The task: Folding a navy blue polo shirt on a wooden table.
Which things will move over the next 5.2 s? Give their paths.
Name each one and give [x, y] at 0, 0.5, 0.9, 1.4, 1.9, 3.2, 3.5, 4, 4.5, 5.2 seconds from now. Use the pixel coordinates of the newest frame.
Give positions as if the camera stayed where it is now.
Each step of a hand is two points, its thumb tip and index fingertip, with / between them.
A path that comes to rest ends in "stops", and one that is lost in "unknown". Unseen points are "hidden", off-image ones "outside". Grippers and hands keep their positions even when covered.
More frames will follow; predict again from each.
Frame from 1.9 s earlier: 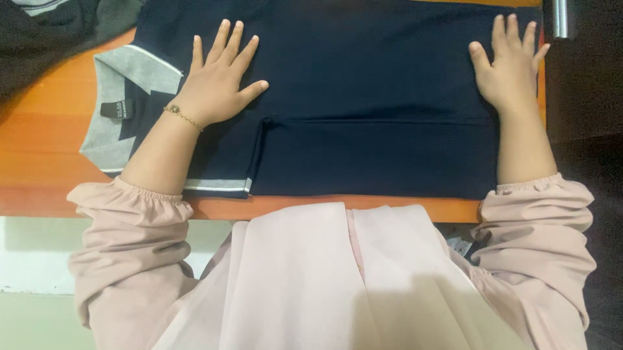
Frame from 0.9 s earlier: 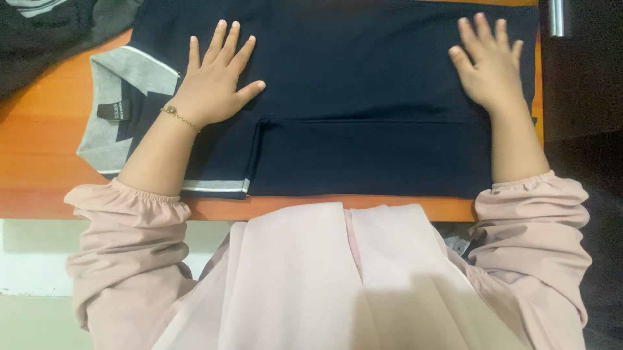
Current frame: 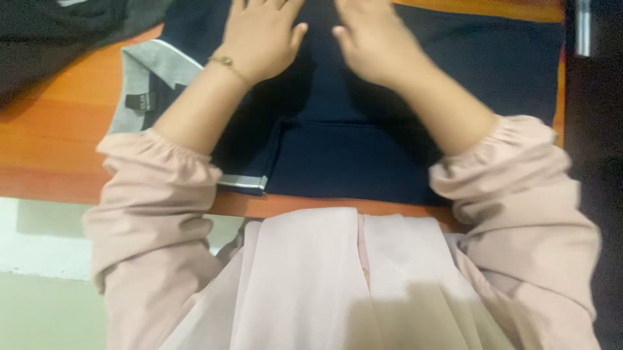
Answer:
right hand: [336, 30]/outside [309, 44]/outside [417, 53]/[428, 15] [467, 49]/[484, 17] [507, 45]/[532, 17] [456, 60]/[465, 26] [454, 61]/[464, 27] [454, 60]/[463, 26] [467, 54]/[486, 18] [475, 46]/[510, 7]

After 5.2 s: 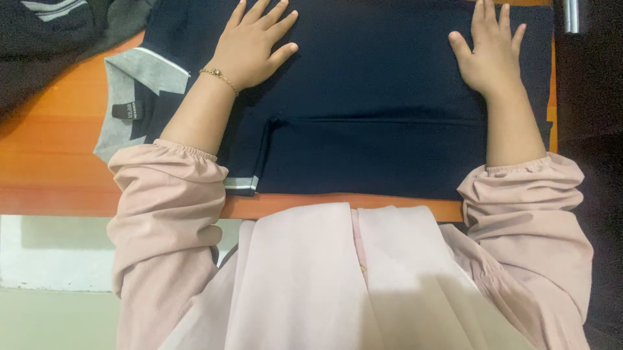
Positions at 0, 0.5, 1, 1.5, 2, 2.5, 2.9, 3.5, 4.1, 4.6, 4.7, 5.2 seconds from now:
left hand: [294, 46]/[293, 12] [294, 46]/[293, 11] [294, 46]/[290, 3] [294, 47]/[295, 11] [292, 47]/outside [293, 46]/outside [294, 48]/[295, 13] [292, 48]/outside [292, 47]/[289, 9] stops
right hand: [455, 32]/outside [453, 35]/outside [434, 48]/[448, 9] [447, 35]/outside [447, 38]/[474, 0] [449, 38]/outside [454, 28]/outside [452, 34]/outside [455, 30]/outside [437, 43]/outside [435, 48]/[443, 10] [464, 31]/outside

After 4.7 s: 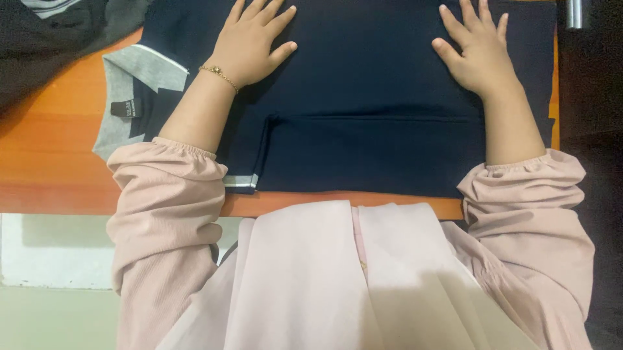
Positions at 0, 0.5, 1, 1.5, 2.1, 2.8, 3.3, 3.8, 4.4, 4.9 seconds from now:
navy blue polo shirt with grey collar: [344, 94] [344, 94] [344, 94] [344, 94] [344, 94] [344, 94] [344, 94] [344, 94] [344, 94] [329, 102]
left hand: [293, 44]/[292, 7] [293, 45]/[291, 4] [294, 46]/[293, 9] [293, 45]/[292, 8] [289, 57]/[289, 15] [289, 47]/[284, 5] [290, 42]/outside [290, 39]/outside [272, 43]/outside outside
right hand: [436, 45]/[444, 6] [466, 27]/outside [457, 29]/outside [454, 33]/[466, 1] [446, 42]/[465, 1] [435, 67]/[453, 27] [442, 47]/[462, 3] [432, 64]/[454, 20] [436, 68]/[456, 25] [497, 24]/[488, 7]

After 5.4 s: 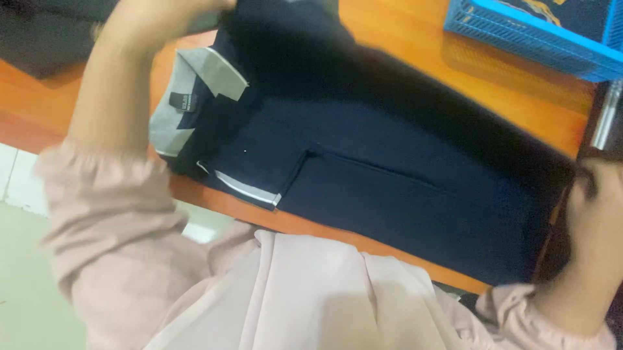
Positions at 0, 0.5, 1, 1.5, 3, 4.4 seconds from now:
navy blue polo shirt with grey collar: [365, 148] [352, 160] [352, 161] [356, 175] [392, 101] [360, 71]
right hand: [581, 190]/[582, 182] [517, 199]/[520, 189] [402, 130]/[398, 117] [323, 147]/[319, 119] [463, 227]/[454, 210] [441, 68]/[432, 66]

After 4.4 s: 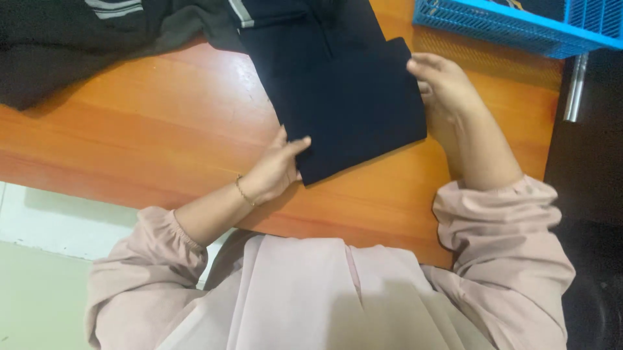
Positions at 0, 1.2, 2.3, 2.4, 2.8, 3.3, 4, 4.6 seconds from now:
navy blue polo shirt with grey collar: [333, 68] [320, 74] [324, 88] [324, 88] [324, 88] [324, 88] [324, 88] [344, 115]
left hand: [303, 132]/[308, 115] [274, 135]/[267, 102] [282, 176]/[300, 153] [311, 167]/[321, 132] [317, 167]/[306, 118] [333, 198]/[329, 149] [359, 168]/[367, 115] [356, 204]/[364, 152]
right hand: [413, 59]/[404, 58] [374, 68]/[370, 67] [403, 135]/[381, 119] [382, 132]/[374, 101] [362, 137]/[372, 93] [341, 168]/[340, 126] [348, 135]/[348, 93] [375, 163]/[385, 137]

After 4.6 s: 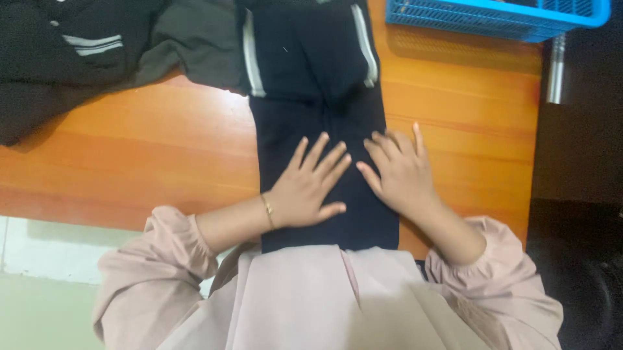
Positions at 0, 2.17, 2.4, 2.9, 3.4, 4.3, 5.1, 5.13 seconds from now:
navy blue polo shirt with grey collar: [321, 122] [425, 115] [429, 104] [443, 92] [443, 92] [426, 105] [419, 100] [416, 102]
blue plastic basket holding a printed shirt: [494, 15] [494, 15] [494, 15] [379, 13] [265, 11] [275, 32] stops
left hand: [343, 208]/[345, 156] [414, 193]/[437, 151] [409, 119]/[425, 93] unknown
right hand: [359, 166]/[366, 139] [423, 126]/[440, 82] [435, 110]/[456, 70] [450, 111]/[476, 69] [455, 104]/[474, 66] [476, 141]/[506, 112] [468, 126]/[468, 111] [466, 128]/[465, 112]

